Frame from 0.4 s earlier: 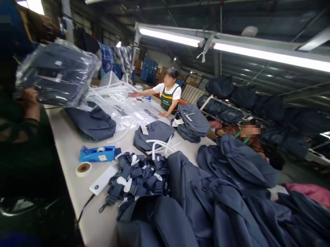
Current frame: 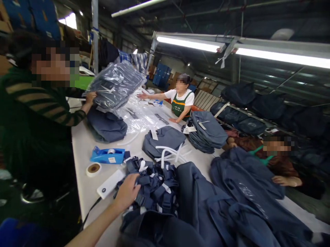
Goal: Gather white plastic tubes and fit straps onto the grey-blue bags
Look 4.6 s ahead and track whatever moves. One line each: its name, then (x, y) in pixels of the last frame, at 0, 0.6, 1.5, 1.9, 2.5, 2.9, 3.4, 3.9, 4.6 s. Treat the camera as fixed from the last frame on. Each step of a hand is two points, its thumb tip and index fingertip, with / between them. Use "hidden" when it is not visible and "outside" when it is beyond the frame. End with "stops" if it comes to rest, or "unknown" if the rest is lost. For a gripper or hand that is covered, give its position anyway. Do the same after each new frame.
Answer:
grey-blue bag: (155, 231) (155, 231) (153, 246) outside outside (153, 242) outside outside outside
dark blue strap with buckles: hidden hidden (145, 221) (149, 221) (146, 222) (131, 224) (143, 235) (144, 241) (153, 219)
left hand: (138, 187)/(140, 180) (153, 186)/(160, 169) (148, 227)/(157, 217) (145, 230)/(150, 233) (146, 229)/(146, 238) (131, 219)/(130, 234) (149, 221)/(150, 235) (151, 226)/(151, 242) (152, 219)/(149, 231)

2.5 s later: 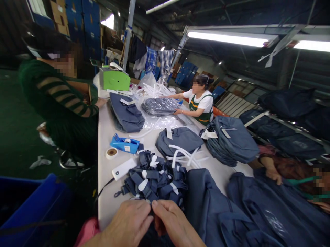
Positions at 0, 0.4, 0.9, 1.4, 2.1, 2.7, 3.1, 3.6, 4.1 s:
grey-blue bag: (153, 238) (155, 230) (155, 235) (155, 240) (159, 246) outside outside outside hidden
dark blue strap with buckles: (151, 209) (137, 206) (147, 220) (147, 226) (157, 210) (165, 223) (163, 222) (151, 219) hidden
left hand: (150, 216)/(149, 224) (138, 202)/(135, 215) (155, 210)/(154, 222) (156, 215)/(153, 229) (157, 209)/(153, 219) (162, 226)/(158, 228) (159, 231)/(159, 230) (122, 218)/(137, 207) unknown
right hand: (152, 197)/(155, 224) (162, 193)/(158, 200) (155, 206)/(156, 215) (155, 212)/(155, 223) (166, 221)/(163, 226) (175, 224)/(169, 228) (172, 227)/(168, 225) unknown

